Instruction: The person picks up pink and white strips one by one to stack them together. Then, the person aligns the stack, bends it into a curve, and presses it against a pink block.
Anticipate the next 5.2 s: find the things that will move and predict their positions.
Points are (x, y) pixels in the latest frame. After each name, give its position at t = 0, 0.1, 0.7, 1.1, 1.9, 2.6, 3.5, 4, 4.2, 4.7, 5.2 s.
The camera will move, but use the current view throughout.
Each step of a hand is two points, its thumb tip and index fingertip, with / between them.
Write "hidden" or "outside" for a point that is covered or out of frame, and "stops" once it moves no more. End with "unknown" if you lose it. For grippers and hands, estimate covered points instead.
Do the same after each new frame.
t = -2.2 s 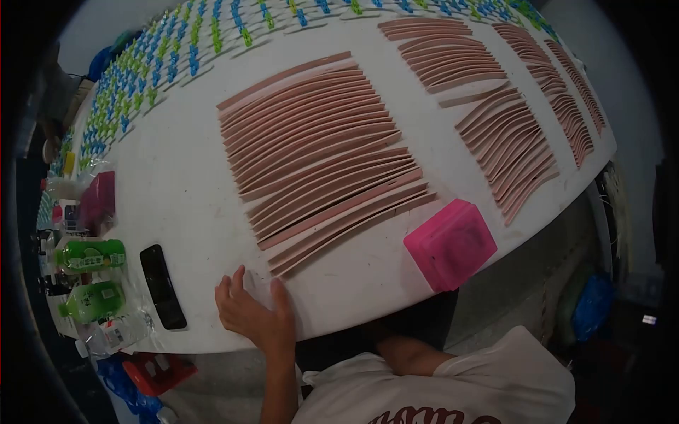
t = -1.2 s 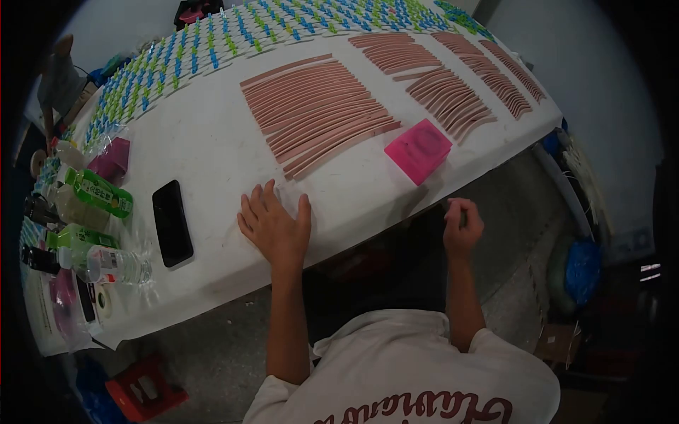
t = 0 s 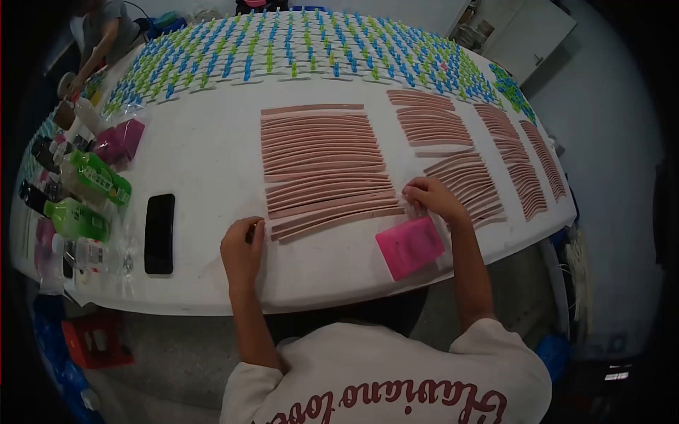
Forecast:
pink and white strip: (329, 175) (329, 175) (329, 175) (328, 168) (333, 165) (335, 170) (330, 176) (332, 167) (335, 163) (336, 146) (337, 138)
left hand: (260, 224)/(258, 222) (259, 221)/(257, 217) (257, 167)/(258, 159) (272, 175)/(278, 167) (276, 177)/(278, 169) (276, 178)/(275, 171) (275, 182)/(271, 177) (276, 182)/(273, 176) (277, 183)/(274, 177) (272, 167)/(269, 163) (273, 165)/(274, 159)
right hand: (406, 192)/(405, 198) (405, 184)/(403, 189) (393, 170)/(392, 164) (385, 170)/(382, 163) (392, 161)/(392, 159) (390, 163)/(386, 161) (388, 173)/(387, 170) (390, 158)/(388, 156) (393, 149)/(390, 148) (406, 136)/(402, 131) (411, 121)/(406, 113)

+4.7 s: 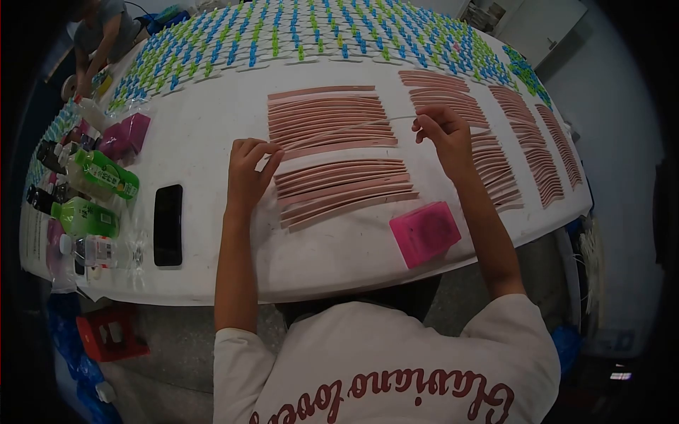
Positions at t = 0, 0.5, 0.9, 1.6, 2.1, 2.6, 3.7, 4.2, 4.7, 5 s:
pink and white strip: (346, 129) (346, 120) (349, 119) (231, 134) (228, 174) (241, 184) (338, 150) (336, 154) stops
left hand: (279, 153)/(277, 149) (280, 151)/(281, 145) (280, 151)/(281, 145) (295, 162)/(296, 157) (304, 170)/(304, 161) (313, 176)/(314, 165) (276, 166)/(278, 161) stops
right hand: (419, 117)/(415, 112) (424, 100)/(418, 92) (425, 103)/(421, 97) (348, 146)/(333, 115) (344, 171)/(336, 153) (342, 176)/(340, 165) (396, 151)/(397, 147) (397, 155)/(395, 150) stops

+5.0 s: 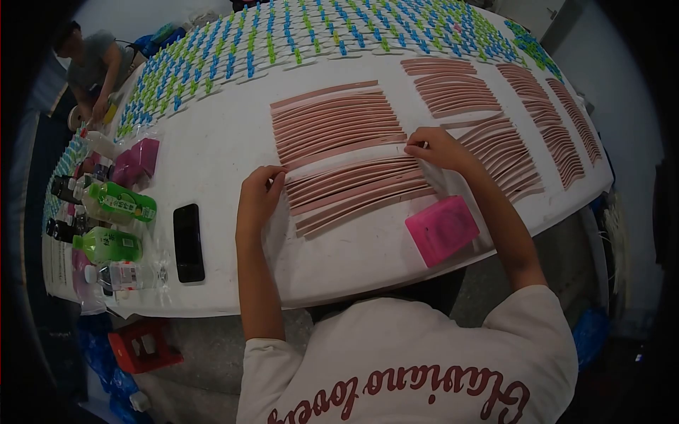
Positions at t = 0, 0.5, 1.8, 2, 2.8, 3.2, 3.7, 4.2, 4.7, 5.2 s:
pink and white strip: (324, 90) (324, 90) (324, 90) (324, 90) (324, 90) (324, 90) (324, 90) (324, 90) (324, 90) (311, 98)
left hand: (281, 176)/(283, 171) (279, 174)/(280, 168) (281, 182)/(279, 179) (280, 182)/(277, 180) (275, 168)/(272, 173) (263, 143)/(263, 146) (270, 145)/(267, 144) (270, 145)/(268, 143) (260, 141)/(259, 141) (259, 118)/(259, 112)
right hand: (407, 150)/(408, 147) (405, 137)/(408, 132) (411, 149)/(413, 145) (411, 151)/(412, 146) (406, 132)/(407, 129) (396, 117)/(397, 114) (396, 118)/(396, 114) (391, 116)/(393, 112) (341, 91)/(338, 82) (342, 96)/(339, 93)

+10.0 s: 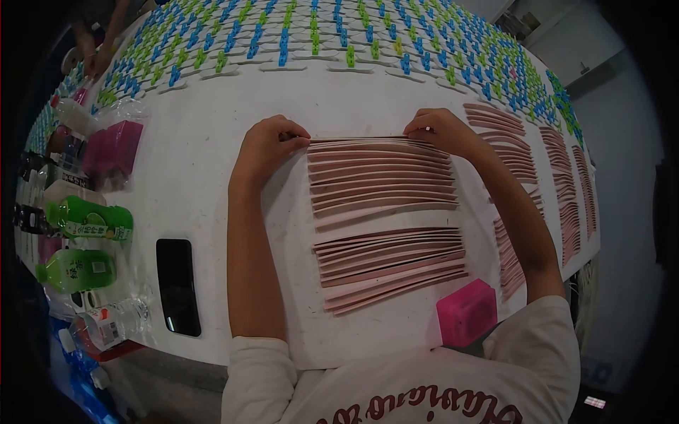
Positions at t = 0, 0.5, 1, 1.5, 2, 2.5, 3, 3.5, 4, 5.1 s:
large bunch of pink and white strips: (379, 179) (379, 179) (385, 173) (386, 173) (386, 171) (387, 167) (387, 163) (391, 151) (394, 160) (402, 187)
left hand: (303, 143)/(303, 139) (348, 158)/(338, 111) (380, 221)/(402, 136) (382, 210)/(400, 135) (381, 206)/(398, 137) (383, 204)/(399, 137) (382, 190)/(395, 134) (379, 168)/(375, 131) (381, 174)/(371, 154) (385, 198)/(383, 173)
right hand: (411, 136)/(405, 133) (412, 138)/(405, 135) (412, 138)/(406, 134) (411, 139)/(407, 136) (413, 180)/(412, 154) (417, 195)/(420, 187) (417, 188)/(421, 182) (416, 164)/(417, 150) (414, 174)/(413, 153) (425, 269)/(415, 221)

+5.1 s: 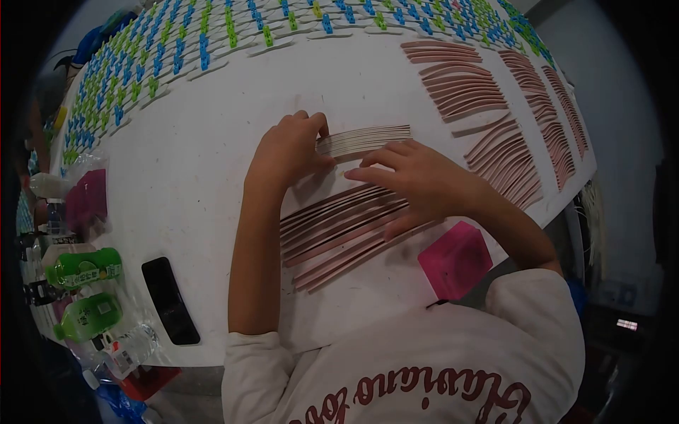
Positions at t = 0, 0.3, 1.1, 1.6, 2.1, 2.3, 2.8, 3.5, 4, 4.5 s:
medium bunch of pink and white strips: (350, 216) (350, 216) (340, 217) (342, 218) (341, 215) (340, 212) (339, 210) (332, 195) (335, 166) (348, 162)
left hand: (327, 162)/(320, 137) (326, 161)/(318, 137) (326, 163)/(319, 138) (326, 164)/(319, 137) (325, 163)/(318, 136) (325, 163)/(318, 136) (326, 164)/(318, 137) (327, 164)/(318, 136) (331, 184)/(322, 135) (330, 178)/(325, 136)
right hand: (386, 224)/(358, 176) (380, 243)/(351, 201) (379, 226)/(375, 223) (375, 224)/(375, 221) (372, 221)/(375, 216) (373, 214)/(374, 211) (370, 211)/(373, 206) (362, 187)/(357, 179) (361, 172)/(355, 160) (386, 251)/(378, 236)

